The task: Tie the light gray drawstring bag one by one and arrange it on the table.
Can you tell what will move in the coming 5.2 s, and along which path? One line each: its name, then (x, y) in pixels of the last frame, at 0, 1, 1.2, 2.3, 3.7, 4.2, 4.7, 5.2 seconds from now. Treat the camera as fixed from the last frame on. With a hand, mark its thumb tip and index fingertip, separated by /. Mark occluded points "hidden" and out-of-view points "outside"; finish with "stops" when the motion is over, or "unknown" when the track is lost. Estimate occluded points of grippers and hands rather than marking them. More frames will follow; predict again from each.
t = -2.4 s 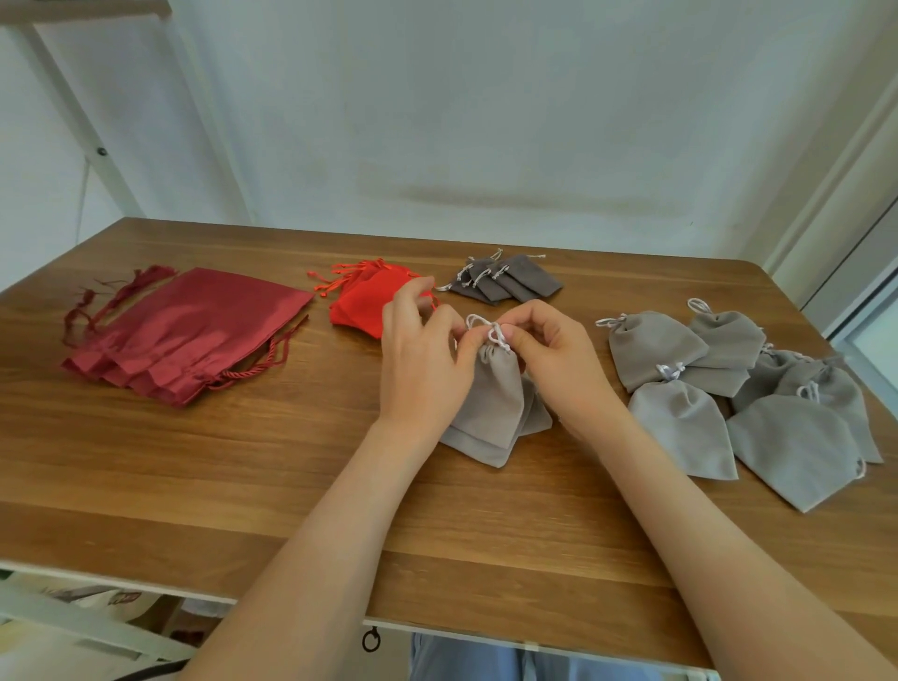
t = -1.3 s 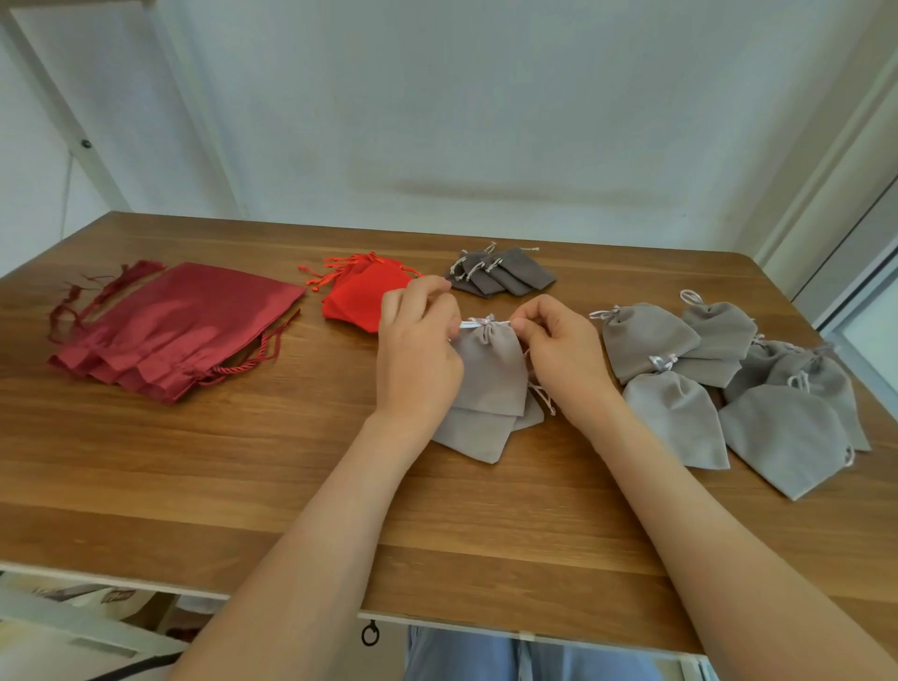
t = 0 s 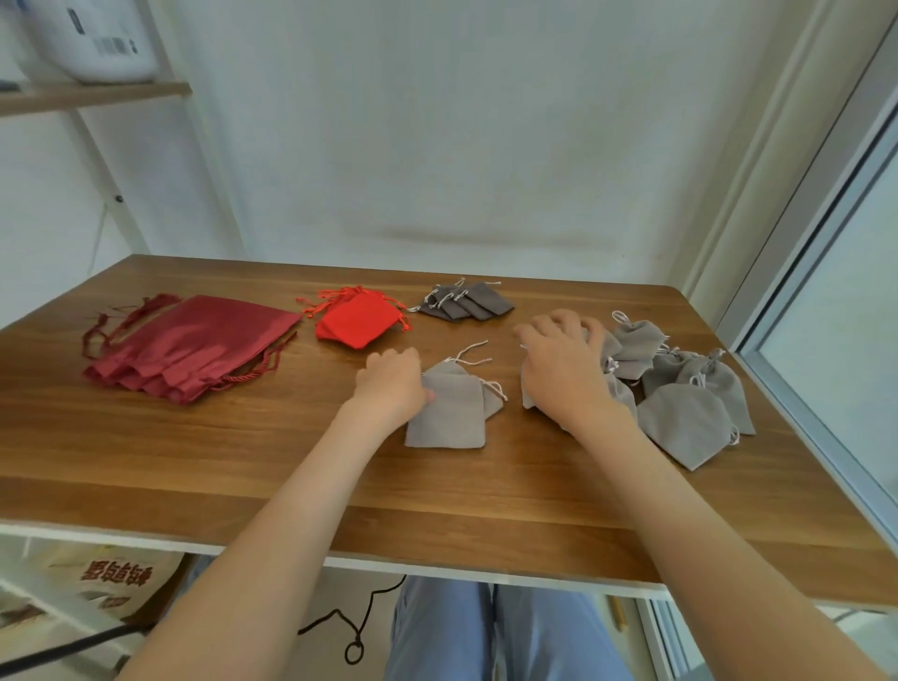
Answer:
light gray drawstring bag: (533, 385) (555, 360) stops
light gray drawstring bag: (448, 413) (429, 357) (427, 355) (433, 379) (446, 372) (439, 361) (442, 367) (451, 377)
left hand: (432, 386)/(415, 362) (383, 305)/(384, 338) (367, 303)/(374, 328) (423, 317)/(426, 340) (452, 329)/(454, 347) (428, 321)/(444, 325) (419, 310)/(437, 316) (435, 330)/(449, 335)
right hand: (537, 346)/(516, 322) (499, 336)/(484, 352) (508, 341)/(493, 353) (435, 356)/(434, 355) (461, 324)/(437, 320) (463, 336)/(462, 334) (472, 332)/(473, 350) (472, 318)/(460, 337)

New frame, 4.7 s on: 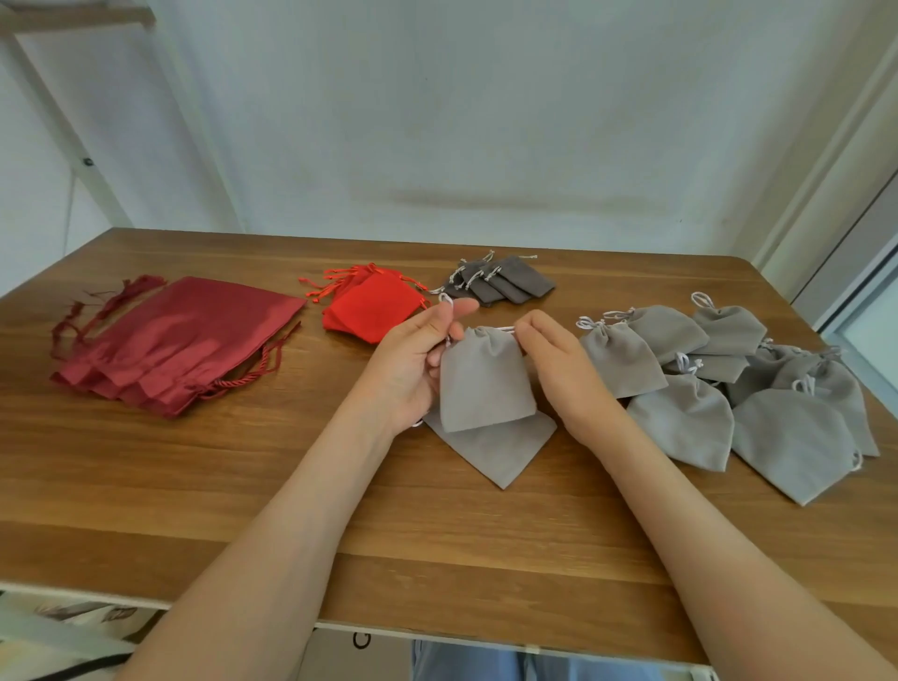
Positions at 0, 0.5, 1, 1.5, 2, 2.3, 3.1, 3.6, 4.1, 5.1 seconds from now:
light gray drawstring bag: (485, 379) (498, 391) (487, 398) (489, 403) (487, 401) (486, 402) (491, 406) (493, 404) (495, 409) (502, 412)
left hand: (451, 301)/(474, 308) (468, 323)/(486, 328) (469, 329)/(486, 323) (479, 337)/(496, 347) (475, 323)/(487, 351) (474, 319)/(492, 335) (489, 343)/(496, 352) (480, 348)/(484, 346) (488, 327)/(483, 342) (493, 336)/(484, 345)
right hand: (516, 325)/(519, 349) (518, 309)/(504, 335) (503, 342)/(477, 327) (493, 345)/(488, 316) (489, 344)/(489, 316) (492, 344)/(486, 355) (498, 343)/(507, 324) (501, 337)/(497, 326) (495, 342)/(479, 353) (493, 341)/(497, 356)

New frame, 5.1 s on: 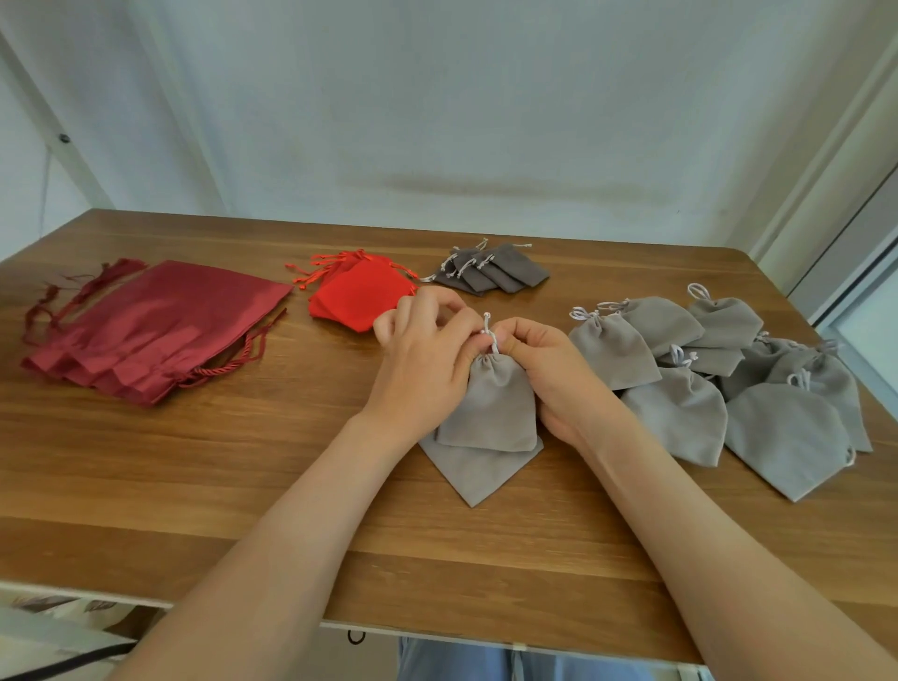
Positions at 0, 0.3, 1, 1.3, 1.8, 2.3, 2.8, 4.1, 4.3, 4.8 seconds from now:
light gray drawstring bag: (491, 404) (491, 388) (503, 373) (537, 362) (579, 360) (598, 346) stops
light gray drawstring bag: (478, 466) (478, 466) (478, 466) (478, 466) (478, 466) (459, 444) (485, 389) (468, 371) (460, 386) (476, 371)
left hand: (483, 326)/(474, 335) (463, 317)/(466, 334) (459, 311)/(460, 331) (506, 315)/(504, 337) (453, 359)/(421, 337) (450, 365)/(447, 369) (443, 323)/(434, 345) (454, 321)/(453, 336) (457, 321)/(453, 336) (463, 327)/(474, 341)
right hand: (483, 330)/(487, 346) (503, 324)/(492, 336) (522, 329)/(518, 342) (569, 304)/(555, 318) (644, 303)/(627, 288) (478, 378)/(444, 361) (486, 332)/(493, 335) (471, 332)/(451, 304) (458, 352)/(458, 357) (477, 320)/(476, 330)

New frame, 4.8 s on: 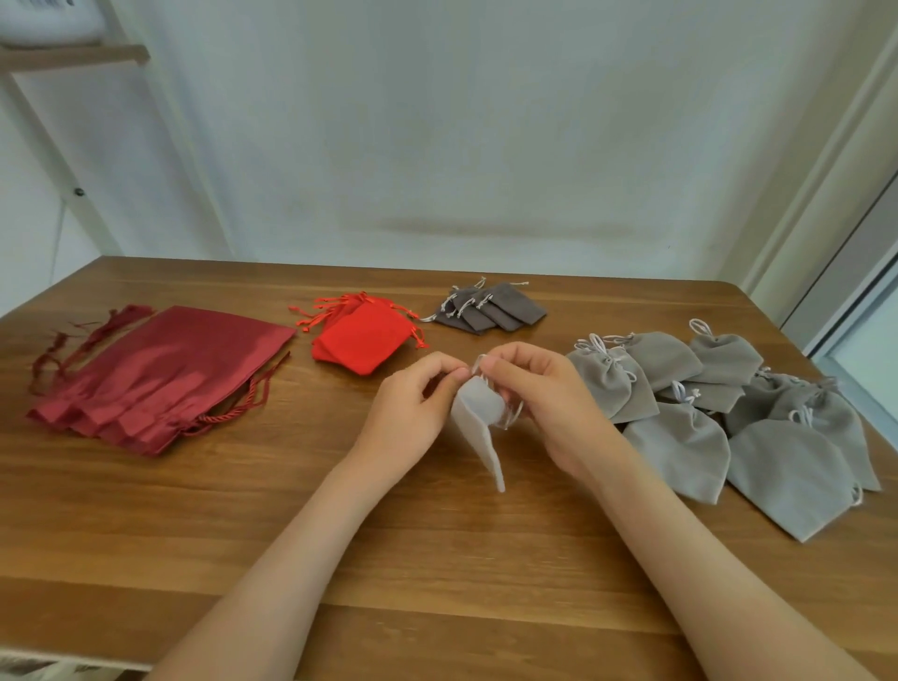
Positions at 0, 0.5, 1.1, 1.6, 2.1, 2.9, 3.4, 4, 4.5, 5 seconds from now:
light gray drawstring bag: (478, 421) (454, 432) (460, 437) (451, 444) (467, 468) (462, 448) (456, 421) (445, 433) (451, 456) (461, 462)
left hand: (464, 370)/(475, 383) (467, 365)/(480, 383) (452, 353)/(465, 365) (458, 363)/(462, 372) (464, 384)/(470, 398) (466, 375)/(479, 386) (432, 342)/(451, 347) (443, 347)/(453, 354) (449, 360)/(465, 384) (452, 382)/(467, 406)
right hand: (477, 363)/(477, 373) (474, 358)/(472, 373) (471, 371)/(473, 387) (469, 370)/(463, 369) (479, 389)/(475, 398) (479, 370)/(455, 367) (498, 375)/(491, 390) (487, 374)/(489, 394) (479, 375)/(475, 390) (464, 384)/(452, 382)

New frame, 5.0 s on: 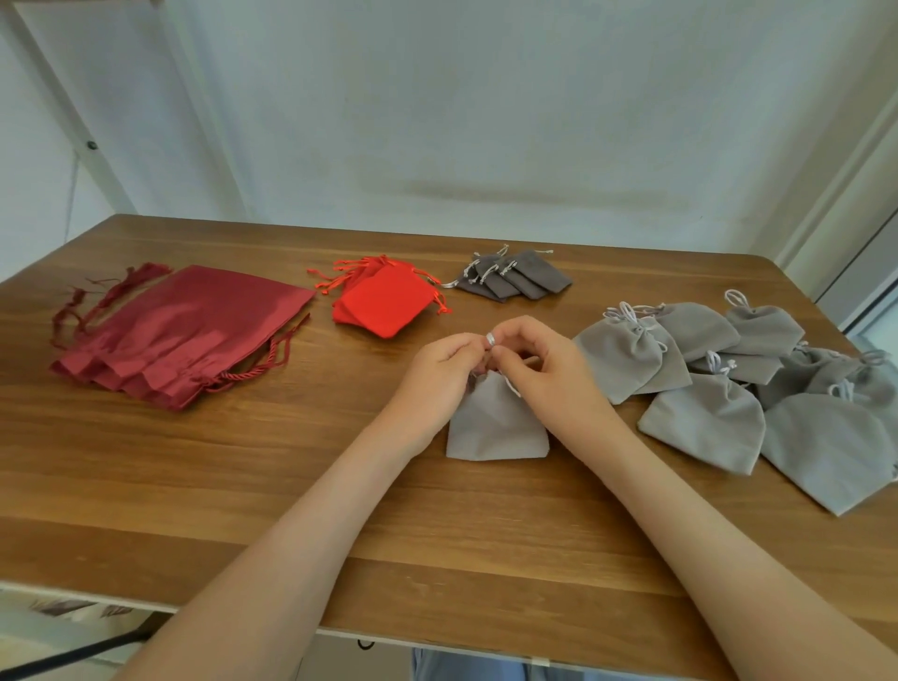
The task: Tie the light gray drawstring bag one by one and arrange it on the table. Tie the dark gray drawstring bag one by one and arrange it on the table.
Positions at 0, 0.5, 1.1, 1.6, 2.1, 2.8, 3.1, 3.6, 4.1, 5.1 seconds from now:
light gray drawstring bag: (495, 421) (484, 424) (494, 419) (497, 416) (519, 419) (501, 425) (512, 427) (518, 417) (522, 374) (600, 386)
left hand: (478, 346)/(494, 370) (486, 339)/(487, 367) (493, 345)/(500, 364) (474, 325)/(502, 335) (490, 348)/(506, 339) (480, 332)/(471, 358) (487, 331)/(483, 335) (482, 328)/(463, 327) (466, 321)/(460, 335) (510, 336)/(508, 335)
right hand: (491, 348)/(479, 345) (484, 362)/(478, 346) (491, 357)/(477, 349) (488, 354)/(518, 314) (500, 351)/(532, 309) (500, 351)/(474, 347) (496, 347)/(489, 355) (496, 336)/(498, 347) (527, 318)/(531, 325) (530, 326)/(537, 292)

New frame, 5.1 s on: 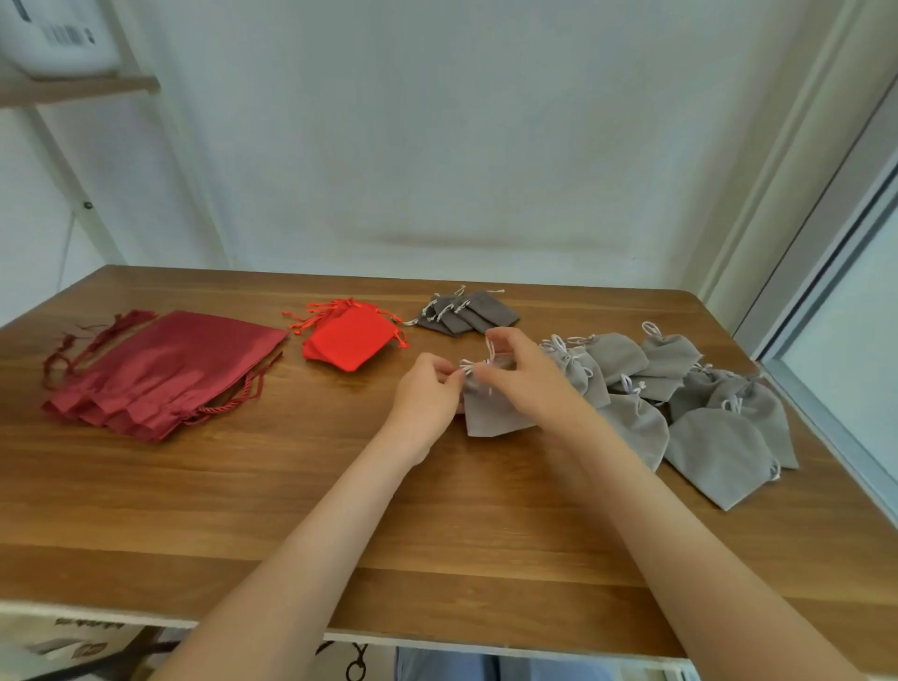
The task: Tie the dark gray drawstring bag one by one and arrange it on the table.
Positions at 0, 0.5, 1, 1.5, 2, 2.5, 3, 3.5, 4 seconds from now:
light gray drawstring bag: (494, 402) (535, 373) stops
small dark gray drawstring bag: (492, 309) (492, 309) (481, 307) (453, 296) (447, 380) (454, 396) (459, 388) (469, 393) (485, 421)
left hand: (458, 367)/(457, 366) (463, 327)/(469, 328) (445, 308)/(451, 307) (412, 311)/(405, 263) (426, 351)/(451, 356) (427, 357)/(436, 382) (413, 350)/(411, 362) (422, 357)/(426, 377) (441, 355)/(435, 367)
right hand: (473, 358)/(481, 328) (498, 315)/(497, 307) (488, 315)/(497, 311) (480, 301)/(466, 299) (471, 359)/(465, 328) (470, 361)/(462, 372) (489, 362)/(480, 380) (497, 348)/(478, 338) (438, 379)/(438, 392)

